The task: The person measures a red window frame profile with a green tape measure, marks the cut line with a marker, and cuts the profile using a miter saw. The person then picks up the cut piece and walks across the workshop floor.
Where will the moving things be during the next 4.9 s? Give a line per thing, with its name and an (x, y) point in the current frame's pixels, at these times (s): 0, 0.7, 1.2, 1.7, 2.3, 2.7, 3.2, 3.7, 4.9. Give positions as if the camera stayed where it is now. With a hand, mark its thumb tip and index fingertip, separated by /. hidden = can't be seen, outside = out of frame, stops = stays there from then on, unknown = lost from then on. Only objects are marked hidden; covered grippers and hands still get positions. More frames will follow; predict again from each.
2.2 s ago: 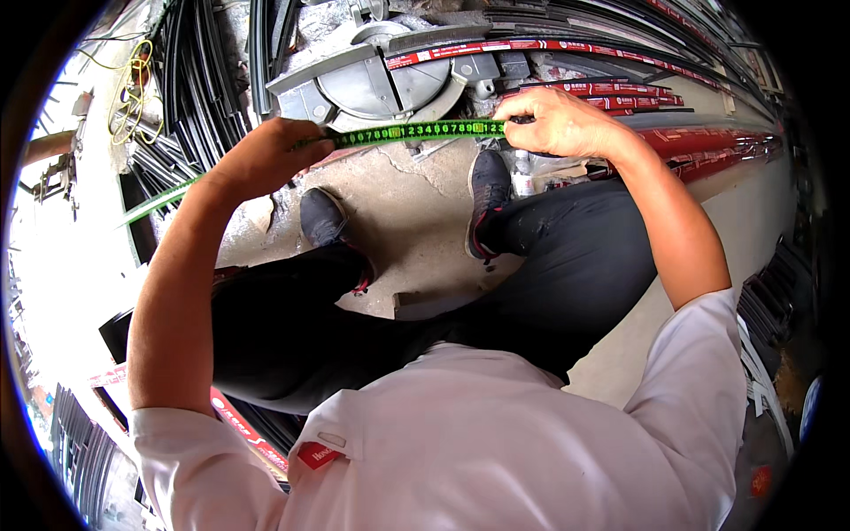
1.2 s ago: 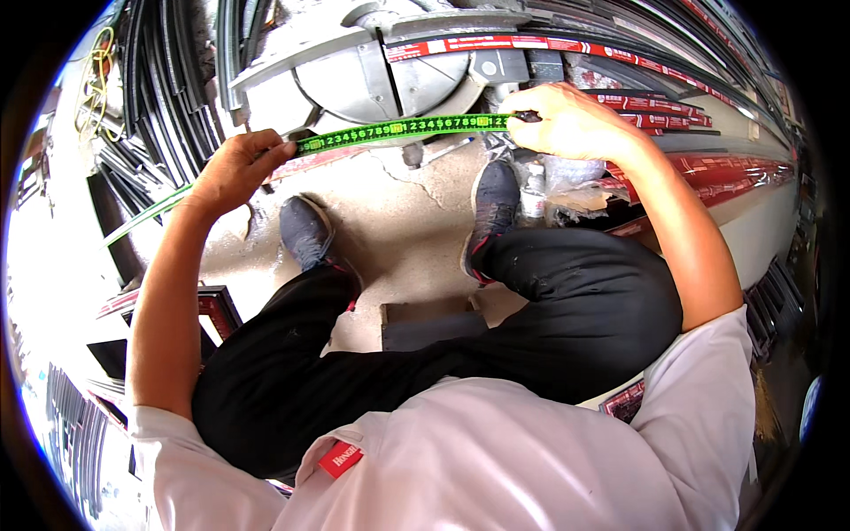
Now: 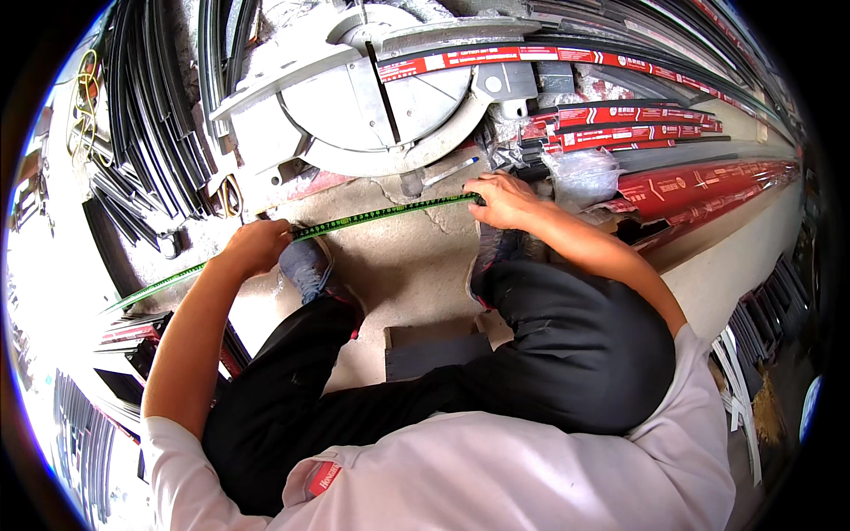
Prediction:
green tape measure with black case: (483, 200) (477, 183) (486, 178) stops
long red and black window frame profile: (564, 54) (564, 54) (564, 54) (593, 57) (583, 55) (600, 60) (602, 73) (547, 76) (465, 37)
left hand: (288, 238)/(285, 236) (282, 220)/(279, 215) (276, 204)/(270, 209) (261, 185)/(259, 198) (263, 172)/(263, 183) (316, 138)/(322, 158) (344, 112)/(366, 126) (357, 109)/(366, 125) (135, 211)/(139, 203)
right hand: (472, 208)/(470, 192) (470, 202)/(464, 179) (488, 144)/(491, 143) (580, 51)/(575, 63) (586, 49)/(587, 53) (620, 58)/(619, 63) (619, 67)/(617, 70) (603, 73)/(602, 77) (631, 51)/(626, 68)

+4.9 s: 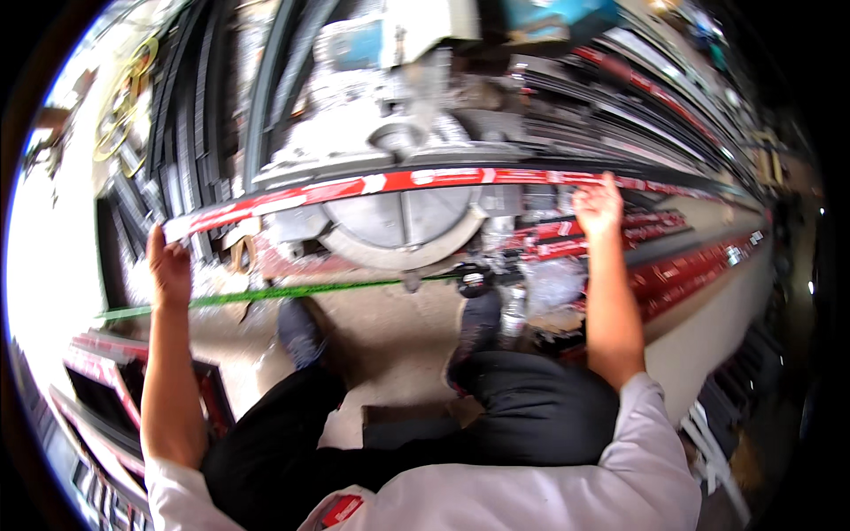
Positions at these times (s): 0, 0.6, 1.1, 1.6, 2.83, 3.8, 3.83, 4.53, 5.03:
green tape measure with black case: (473, 280) (473, 280) (473, 280) (473, 280) (470, 279) (474, 294) (472, 293) (494, 229) (521, 202)
long red and black window frame profile: (485, 175) (510, 179) (378, 180) (380, 179) (394, 187) (358, 198) (357, 198) (345, 206) (354, 200)
left hand: (154, 232)/(159, 226) (175, 221)/(185, 220) (267, 190)/(276, 194) (220, 203)/(225, 212) (224, 206)/(231, 214) (234, 211)/(254, 221) (236, 211)/(258, 222) (325, 261)/(304, 257) (295, 233)/(294, 220)
right hand: (605, 169)/(599, 184) (545, 166)/(538, 172) (450, 164)/(445, 163) (575, 161)/(562, 162) (464, 277)/(473, 264) (466, 303)/(458, 287) (466, 302)/(457, 287) (495, 231)/(480, 214) (524, 201)/(510, 185)

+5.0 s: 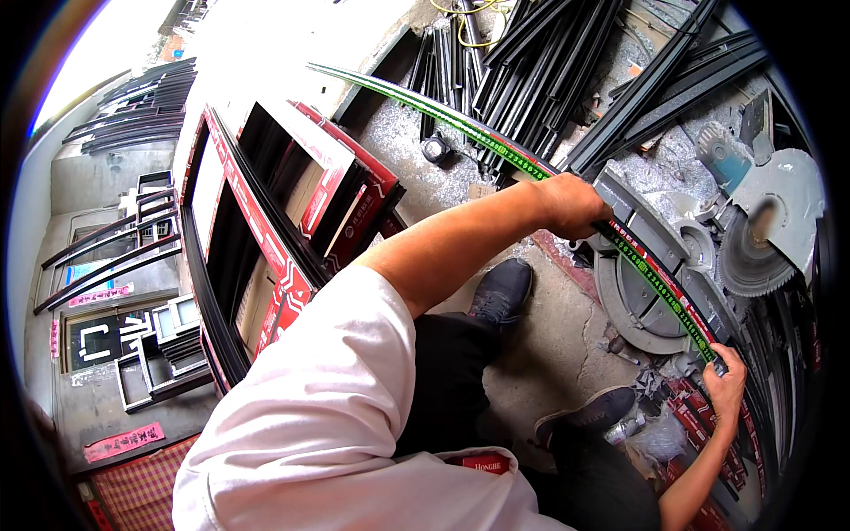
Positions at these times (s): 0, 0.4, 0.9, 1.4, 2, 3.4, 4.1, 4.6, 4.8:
green tape measure with black case: (719, 366) (718, 361) (714, 347) (710, 344) (702, 331) (698, 322) stops
long red and black window frame profile: (645, 256) (645, 256) (644, 251) (645, 255) (665, 275) stops
left hand: (591, 232)/(594, 221) (587, 225)/(591, 215) (578, 217)/(586, 207) (573, 211)/(590, 206) (553, 196)/(571, 175) (551, 187)/(568, 172) (579, 227)/(617, 218) (636, 303)/(666, 277) (636, 306)/(665, 277)
right hand: (714, 366)/(716, 347) (714, 363)/(717, 344) (709, 347)/(712, 328) (704, 347)/(708, 328) (695, 334)/(702, 320) (690, 315)/(702, 316) stops

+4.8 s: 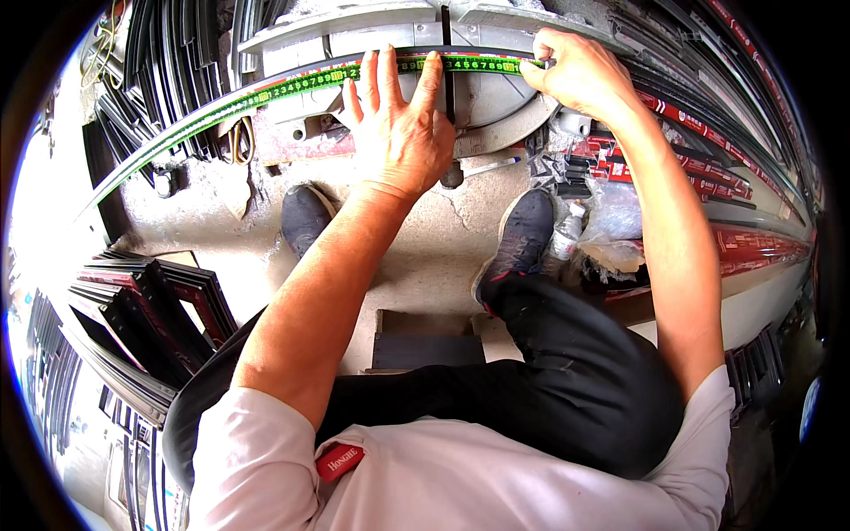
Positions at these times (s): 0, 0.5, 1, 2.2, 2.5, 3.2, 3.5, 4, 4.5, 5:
green tape measure with black case: (547, 62) (548, 63) (550, 69) (563, 88) (566, 93) (569, 89) (571, 94) (572, 92) (573, 90) hidden
white marker with blue end: (493, 166) (493, 166) (493, 166) (490, 166) (496, 176) (520, 105) (504, 104) (543, 56) (495, 31) (487, 35)
right hand: (525, 68)/(552, 63) (524, 67)/(551, 64) (527, 68)/(556, 60) (483, 163)/(488, 175) (493, 167)/(501, 180) (530, 101)/(523, 105) (497, 104)/(499, 104) (507, 51)/(503, 52) (459, 40)/(458, 37) (448, 49)/(450, 42)

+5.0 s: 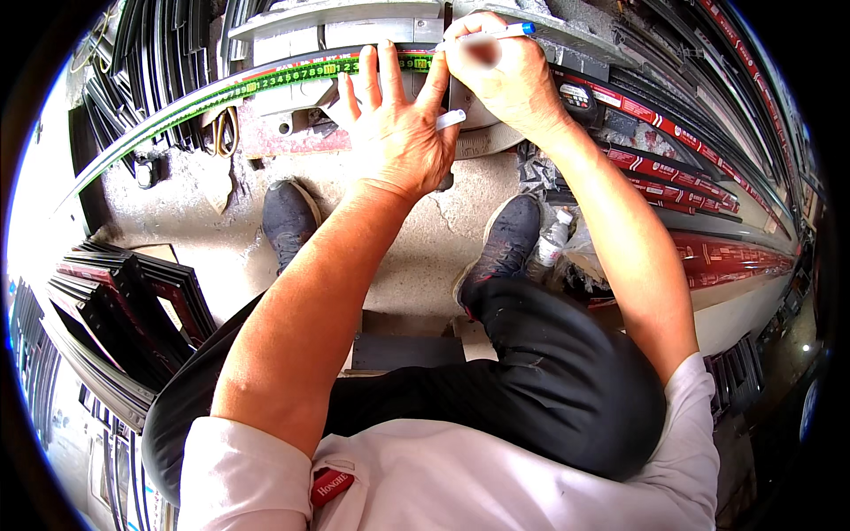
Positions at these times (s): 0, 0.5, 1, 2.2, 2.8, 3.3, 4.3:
white marker with blue end: (489, 36) (487, 36) (485, 37) (485, 37) (484, 35) (544, 88) (495, 103)
right hand: (448, 48)/(450, 40) (446, 49)/(449, 41) (445, 49)/(448, 40) (446, 48)/(452, 38) (446, 44)/(451, 39) (500, 82)/(505, 77) (464, 112)/(459, 114)

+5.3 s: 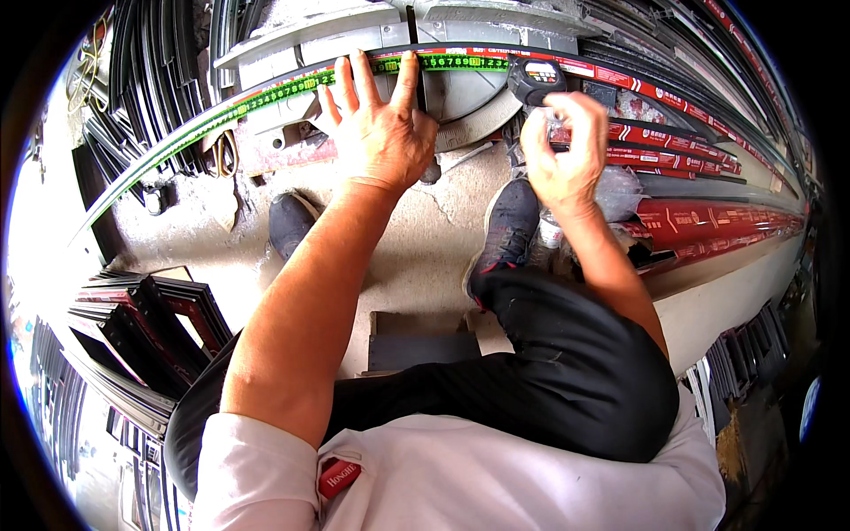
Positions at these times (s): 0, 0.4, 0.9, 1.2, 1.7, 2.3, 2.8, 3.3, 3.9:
green tape measure with black case: (537, 80) (528, 79) (514, 160) (494, 197) (490, 183) stops
left hand: (418, 113)/(412, 51) (419, 114)/(414, 54) (297, 84)/(271, 62) (265, 109)/(233, 87) (242, 123)/(241, 89) (238, 108)/(240, 92) (238, 97)/(236, 82) (238, 97)/(233, 80) (258, 86)/(233, 88)
right hand: (528, 116)/(547, 97) (505, 82)/(518, 52) (501, 167)/(508, 149) (481, 203)/(489, 188) (494, 167)/(497, 154) (591, 84)/(585, 56) (593, 71)/(589, 45) (594, 66)/(591, 38) (596, 66)/(596, 42)

